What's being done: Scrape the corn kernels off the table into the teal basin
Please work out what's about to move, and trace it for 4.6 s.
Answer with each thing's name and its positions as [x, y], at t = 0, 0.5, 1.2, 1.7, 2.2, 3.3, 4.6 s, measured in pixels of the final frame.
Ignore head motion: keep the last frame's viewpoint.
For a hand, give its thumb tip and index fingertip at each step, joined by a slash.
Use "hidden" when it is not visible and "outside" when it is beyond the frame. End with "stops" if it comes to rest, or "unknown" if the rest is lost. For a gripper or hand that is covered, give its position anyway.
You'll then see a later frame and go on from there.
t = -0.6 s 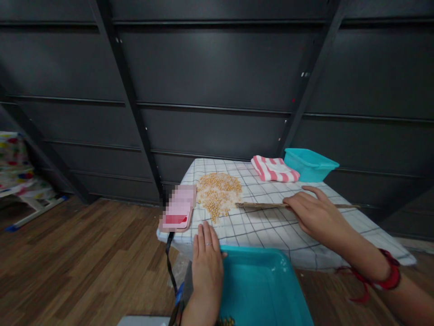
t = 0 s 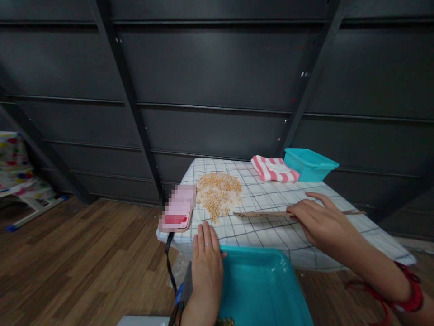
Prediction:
brown cardboard strip: [290, 214] [299, 221] [305, 245] [285, 210] [279, 213] [287, 228] [299, 229]
right hand: [300, 212]/[289, 215] [313, 220]/[298, 224] [330, 247]/[314, 261] [297, 211]/[285, 214] [287, 213]/[276, 217] [304, 227]/[288, 235] [320, 233]/[301, 238]

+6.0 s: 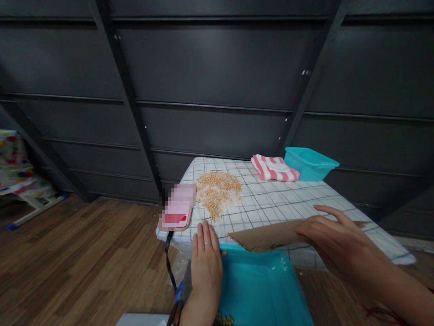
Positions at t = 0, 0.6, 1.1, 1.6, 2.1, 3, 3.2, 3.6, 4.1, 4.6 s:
brown cardboard strip: [296, 232] [297, 231] [295, 228] [294, 230] [292, 232] [289, 238] [297, 244] [284, 222] [280, 180] [261, 169]
right hand: [317, 235]/[298, 242] [320, 236]/[299, 240] [317, 232]/[298, 238] [317, 232]/[297, 238] [312, 234]/[294, 242] [308, 237]/[298, 251] [323, 244]/[306, 254] [298, 224]/[284, 231] [291, 178]/[282, 180] [270, 172]/[260, 171]

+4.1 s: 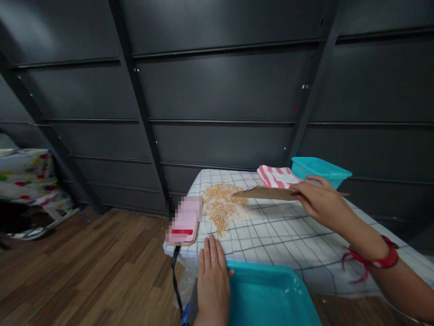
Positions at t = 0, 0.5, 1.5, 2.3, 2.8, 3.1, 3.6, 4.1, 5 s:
brown cardboard strip: [285, 194] [265, 182] [259, 196] [263, 196] [268, 198] [269, 197] [267, 201] [270, 205] [282, 214]
right hand: [296, 193]/[287, 195] [275, 186]/[265, 184] [276, 196]/[258, 190] [278, 195]/[261, 190] [280, 196]/[264, 191] [281, 196]/[265, 192] [279, 198]/[266, 195] [283, 204]/[266, 201] [300, 214]/[279, 210]

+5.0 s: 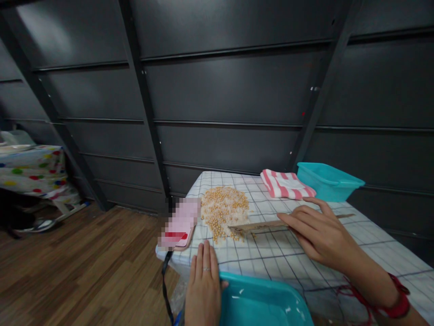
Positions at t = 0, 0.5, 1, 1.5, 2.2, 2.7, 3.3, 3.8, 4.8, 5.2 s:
brown cardboard strip: [281, 225] [289, 226] [297, 230] [302, 238] [286, 237] [281, 236] [280, 241] [280, 241] [282, 245] [283, 246]
right hand: [301, 226]/[277, 220] [309, 228]/[285, 222] [316, 233]/[293, 228] [324, 240]/[300, 235] [307, 243]/[284, 237] [298, 242]/[275, 235] [302, 245]/[278, 240] [304, 246]/[278, 241] [309, 248]/[281, 245] [307, 250]/[281, 246]

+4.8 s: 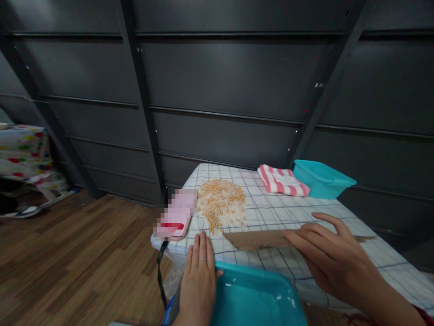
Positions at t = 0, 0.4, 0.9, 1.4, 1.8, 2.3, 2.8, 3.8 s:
brown cardboard strip: [285, 238] [286, 239] [290, 242] [294, 245] [304, 252] [315, 245] [317, 264] [317, 278]
right hand: [311, 242]/[284, 238] [310, 243]/[283, 240] [317, 248]/[289, 242] [322, 253]/[291, 246] [335, 259]/[302, 252] [342, 259]/[313, 246] [345, 276]/[311, 265] [349, 291]/[309, 277]

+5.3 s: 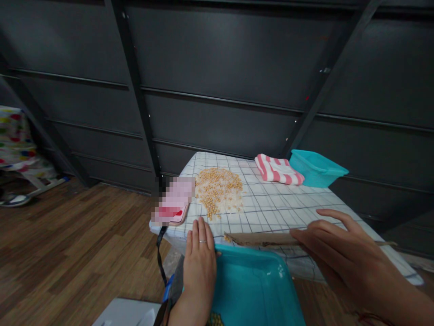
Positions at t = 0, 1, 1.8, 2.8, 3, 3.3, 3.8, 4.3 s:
brown cardboard strip: [294, 239] [290, 233] [291, 209] [288, 216] [287, 214] [289, 222] [291, 226] [292, 229]
right hand: [320, 244]/[291, 240] [311, 239]/[286, 234] [303, 211]/[282, 205] [307, 217]/[283, 213] [304, 216]/[281, 211] [312, 225]/[286, 220] [317, 229]/[289, 225] [322, 237]/[289, 231]

